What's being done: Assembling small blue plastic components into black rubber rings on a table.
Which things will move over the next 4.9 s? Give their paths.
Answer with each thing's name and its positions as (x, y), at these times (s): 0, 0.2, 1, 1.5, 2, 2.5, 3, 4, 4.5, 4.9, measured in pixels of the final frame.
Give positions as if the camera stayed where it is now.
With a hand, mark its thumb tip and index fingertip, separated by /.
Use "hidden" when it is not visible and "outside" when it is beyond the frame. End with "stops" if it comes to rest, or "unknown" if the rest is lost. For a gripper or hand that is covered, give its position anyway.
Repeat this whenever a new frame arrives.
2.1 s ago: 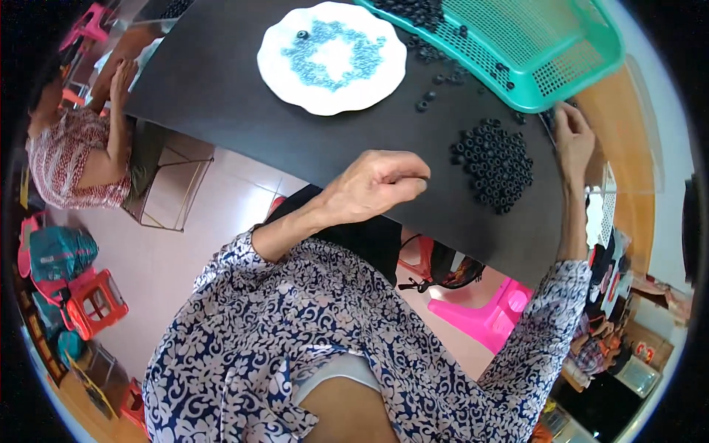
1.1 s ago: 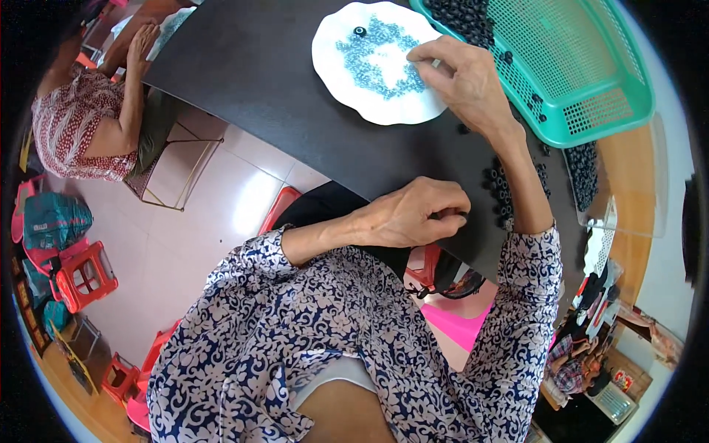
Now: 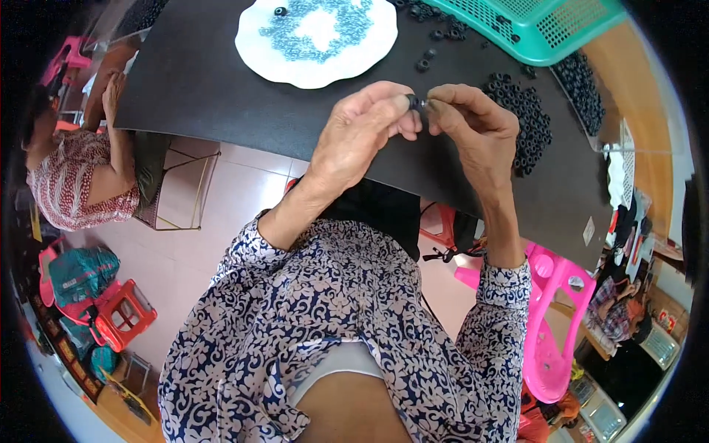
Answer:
black rubber ring: (413, 102) (414, 104) (417, 106) (408, 112) (413, 114) (410, 108) (419, 102) (428, 114) (432, 125) (433, 132)
small black rubber ring: hidden hidden hidden hidden (460, 34) (446, 63) (438, 109) (436, 121) (436, 134) (437, 140)
left hand: (399, 100)/(419, 103) (402, 101)/(418, 102) (407, 103)/(421, 107) (401, 110)/(415, 112) (407, 112)/(418, 117) (406, 106)/(417, 108) (413, 101)/(424, 105) (424, 114)/(430, 112) (431, 123)/(437, 126) (430, 132)/(436, 135)
right hand: (436, 108)/(432, 93) (432, 112)/(430, 97) (430, 111)/(428, 99) (469, 112)/(463, 104) (470, 41)/(466, 30) (449, 76)/(449, 62) (442, 120)/(441, 103) (436, 134)/(444, 120) (435, 144)/(442, 121) (433, 150)/(444, 130)

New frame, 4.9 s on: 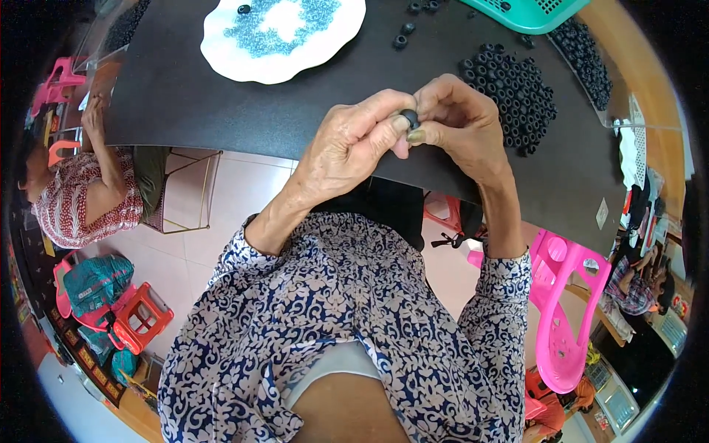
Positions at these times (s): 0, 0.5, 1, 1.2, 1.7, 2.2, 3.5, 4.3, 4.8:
black rubber ring: (409, 117) (411, 103) hidden hidden hidden hidden hidden hidden hidden
small black rubber ring: (414, 125) (418, 106) hidden hidden hidden hidden hidden hidden hidden
black rubber ring: hidden hidden hidden hidden (435, 7) (432, 22) (389, 95) (361, 84) (367, 99)
left hand: (403, 118)/(413, 119) (398, 101)/(414, 110) (393, 108)/(405, 112) (398, 113)/(407, 113) (401, 127)/(408, 118) (392, 107)/(406, 105) (372, 91)/(386, 89) (338, 79)/(365, 82) (351, 103)/(371, 97)
right hand: (411, 138)/(422, 113) (412, 127)/(412, 86) (555, 66)/(554, 53) (601, 58)/(609, 57) (445, 13)/outside (436, 35)/(433, 15) (403, 109)/(407, 95) (404, 79)/(398, 51) (340, 48)/(329, 38)

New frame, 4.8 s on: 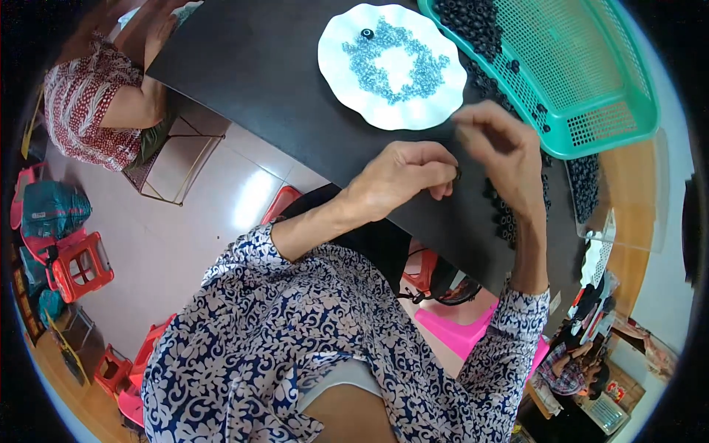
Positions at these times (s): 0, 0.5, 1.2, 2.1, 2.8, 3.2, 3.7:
black rubber ring: (458, 173) (461, 176) (467, 180) (469, 172) (467, 177) (461, 156) (460, 169)
small blue plastic component: hidden hidden hidden hidden (412, 68) (476, 157) (465, 173)
left hand: (448, 171)/(457, 171) (453, 182)/(457, 188) (460, 182)/(464, 183) (464, 174)/(466, 176) (461, 178)/(465, 178) (455, 154)/(464, 157) (457, 170)/(460, 171)
right hand: (463, 130)/(458, 118) (451, 45)/(442, 37) (406, 62)/(404, 51) (441, 70)/(435, 60) (420, 73)/(421, 64) (480, 165)/(485, 155) (464, 184)/(471, 176)

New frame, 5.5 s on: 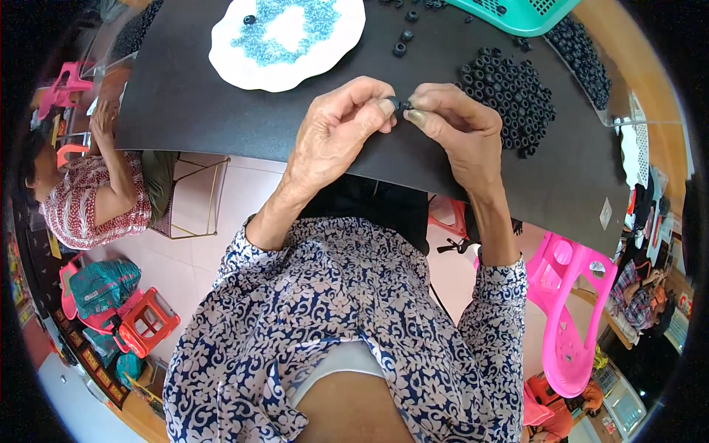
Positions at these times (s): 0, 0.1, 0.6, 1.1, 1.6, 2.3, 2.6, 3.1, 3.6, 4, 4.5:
black rubber ring: (395, 104) (396, 104) (396, 106) (399, 109) (396, 104) (398, 105) (397, 106) (395, 107) (395, 109) (393, 111) (396, 122)
small black rubber ring: (408, 106) (411, 106) (406, 111) (407, 117) (403, 112) (404, 112) (403, 113) (401, 114) (398, 116) (396, 119) (399, 133)
left hand: (386, 104)/(396, 106) (386, 103)/(395, 107) (391, 108)/(396, 106) (394, 109)/(404, 109) (391, 105)/(402, 105) (390, 101)/(404, 109) (391, 103)/(405, 109) (389, 107)/(402, 107) (387, 108)/(399, 110) (385, 109)/(398, 114) (388, 118)/(402, 123)
right hand: (417, 121)/(416, 101) (418, 120)/(420, 100) (414, 125)/(415, 110) (412, 132)/(417, 114) (409, 132)/(414, 113) (412, 131)/(417, 114) (410, 129)/(416, 113) (409, 130)/(415, 114) (405, 132)/(413, 117) (403, 133)/(411, 116) (401, 142)/(408, 114)

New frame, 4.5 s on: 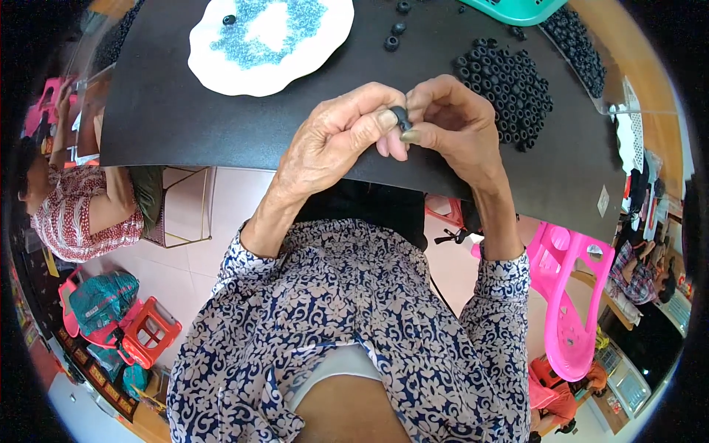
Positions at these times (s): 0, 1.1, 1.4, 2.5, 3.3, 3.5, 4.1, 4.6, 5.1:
black rubber ring: (399, 115) (402, 104) (412, 96) hidden hidden hidden hidden hidden hidden
small black rubber ring: (405, 126) (408, 109) hidden hidden hidden hidden hidden hidden hidden
black rubber ring: (398, 29) (398, 29) (398, 29) (398, 29) (398, 29) (398, 29) (396, 65) (409, 75) (422, 69)
left hand: (392, 111)/(406, 116) (393, 104)/(407, 109) (398, 95)/(409, 108) (387, 103)/(400, 112) (393, 124)/(399, 121) (392, 117)/(401, 121) (387, 67)/(395, 71) (390, 64)/(419, 72) (395, 61)/(424, 71)
right hand: (405, 135)/(411, 106) (401, 133)/(403, 90) (406, 108)/(401, 80) (522, 25)/(516, 23) (455, 38)/(449, 25) (419, 33)/(407, 14) (411, 73)/(399, 49) (414, 95)/(412, 63) (424, 86)/(414, 55)

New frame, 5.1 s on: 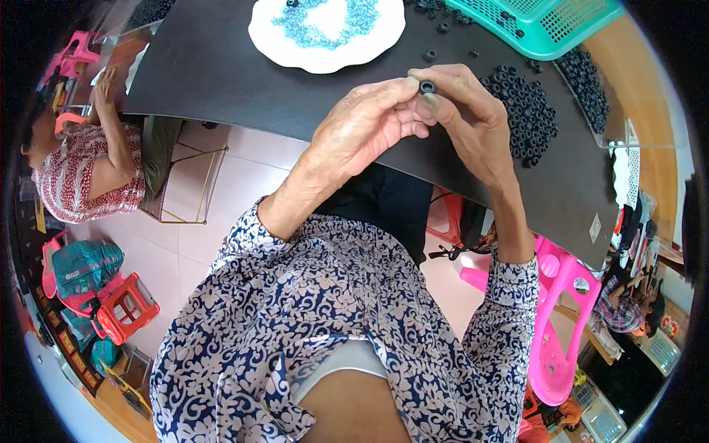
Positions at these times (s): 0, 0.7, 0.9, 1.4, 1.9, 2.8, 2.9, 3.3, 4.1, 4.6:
black rubber ring: (427, 87) (425, 100) (440, 109) (448, 125) (423, 129) (456, 166) (455, 165) (433, 141) (413, 87) (430, 103)
small blue plastic component: hidden hidden hidden hidden hidden hidden hidden (302, 22) (431, 84) (438, 107)
left hand: (402, 78)/(427, 90) (407, 91)/(424, 98) (420, 103)/(438, 110) (433, 118)/(449, 124) (409, 130)/(422, 125) (442, 174)/(445, 164) (442, 172)/(444, 163) (422, 147)/(424, 141) (398, 83)/(417, 86) (423, 99)/(436, 105)
right hand: (425, 103)/(420, 74) (428, 113)/(432, 84) (439, 127)/(443, 100) (450, 138)/(451, 114) (420, 43)/(408, 30) (337, 7)/outside (331, 12)/(324, 5) (313, 18)/(307, 12) (439, 96)/(438, 85) (447, 119)/(448, 111)

